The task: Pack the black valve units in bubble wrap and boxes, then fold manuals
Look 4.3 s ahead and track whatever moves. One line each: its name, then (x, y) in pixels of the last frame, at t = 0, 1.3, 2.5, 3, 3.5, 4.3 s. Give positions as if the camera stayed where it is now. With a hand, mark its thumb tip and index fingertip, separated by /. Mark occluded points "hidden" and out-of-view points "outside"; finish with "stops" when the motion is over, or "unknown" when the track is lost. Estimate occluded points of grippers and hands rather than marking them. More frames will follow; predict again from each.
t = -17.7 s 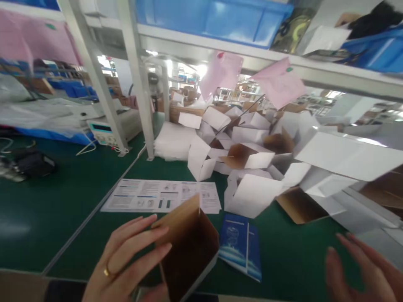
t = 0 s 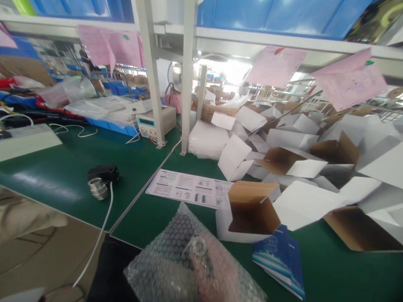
white cardboard box with brown interior: (247, 215) (247, 215) (247, 215) (250, 212) (230, 213) (231, 217)
bubble wrap bag: hidden (212, 253) (227, 268) hidden hidden (223, 229)

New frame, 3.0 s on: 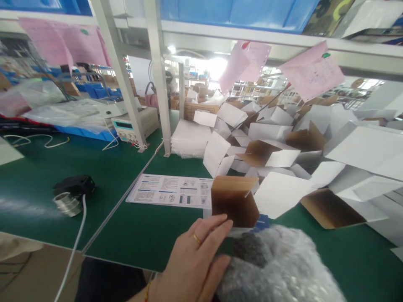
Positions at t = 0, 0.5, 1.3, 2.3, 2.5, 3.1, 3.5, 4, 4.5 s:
white cardboard box with brown interior: (233, 208) (215, 212) (215, 216) (211, 225) (209, 223) (207, 234) (208, 238) (205, 258) (204, 262)
bubble wrap bag: hidden hidden (198, 233) (206, 230) (204, 230) (203, 236) (201, 234) hidden hidden
left hand: (222, 257)/(233, 227) (185, 243)/(191, 264) (183, 258)/(196, 250) (202, 249)/(201, 248) (190, 251)/(199, 249) (176, 253)/(183, 238) (188, 253)/(192, 244) (173, 254)/(181, 236) (183, 277)/(199, 245)

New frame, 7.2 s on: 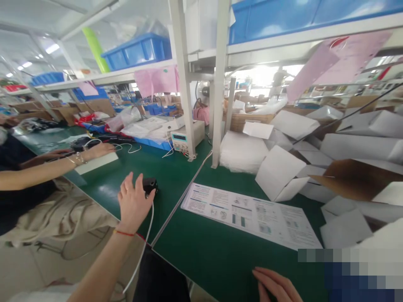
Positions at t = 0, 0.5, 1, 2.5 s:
black valve unit with white cable: (149, 186) (158, 200) (207, 233) (249, 292)
left hand: (154, 186)/(148, 177) (161, 195)/(155, 189) (204, 234)/(196, 213) outside/(248, 252)

